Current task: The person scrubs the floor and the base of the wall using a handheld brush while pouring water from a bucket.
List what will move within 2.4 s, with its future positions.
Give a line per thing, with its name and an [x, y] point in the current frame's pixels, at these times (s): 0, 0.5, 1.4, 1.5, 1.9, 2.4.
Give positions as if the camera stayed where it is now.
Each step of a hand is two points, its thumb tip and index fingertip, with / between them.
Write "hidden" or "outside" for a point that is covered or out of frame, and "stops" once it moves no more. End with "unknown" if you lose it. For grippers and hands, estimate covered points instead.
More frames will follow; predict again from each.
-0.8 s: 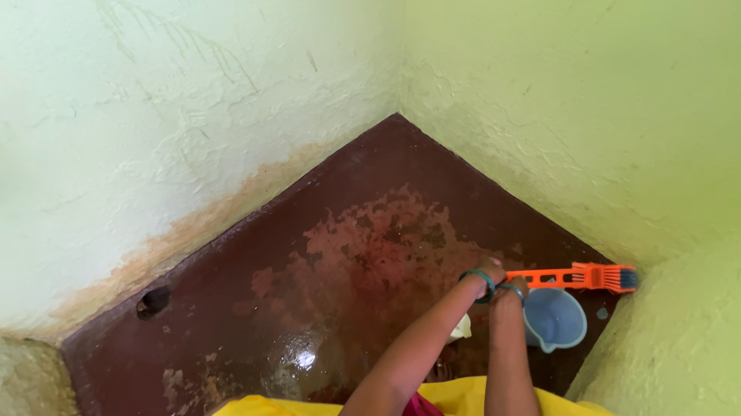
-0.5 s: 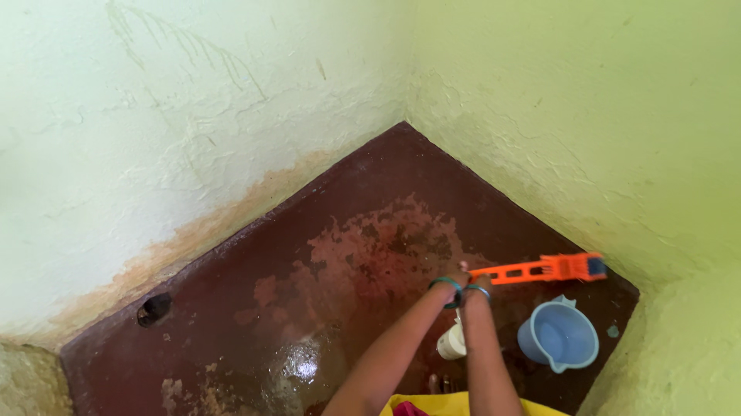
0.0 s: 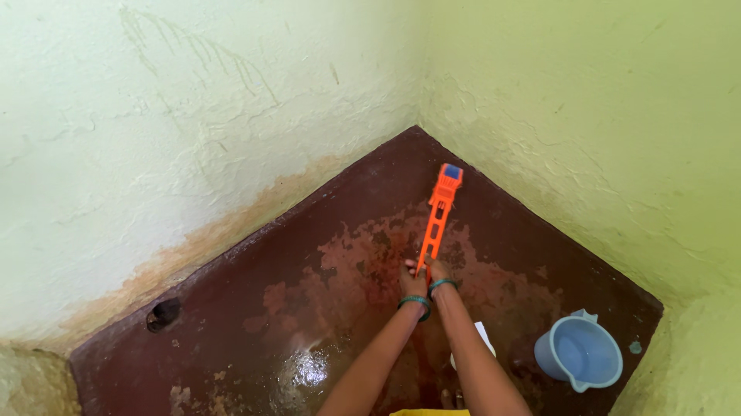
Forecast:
orange scrub brush with blue tip: [439, 215] [502, 241] [560, 289] [536, 275] [419, 206] [433, 207]
left hand: [425, 266]/[418, 264] [458, 281]/[459, 277] [481, 277]/[485, 277] [454, 270]/[458, 270] [397, 257]/[391, 251] [411, 260]/[409, 247]
right hand: [427, 251]/[418, 255] [470, 267]/[464, 266] [495, 274]/[488, 268] [474, 269]/[464, 262] [400, 236]/[390, 238] [417, 245]/[410, 246]

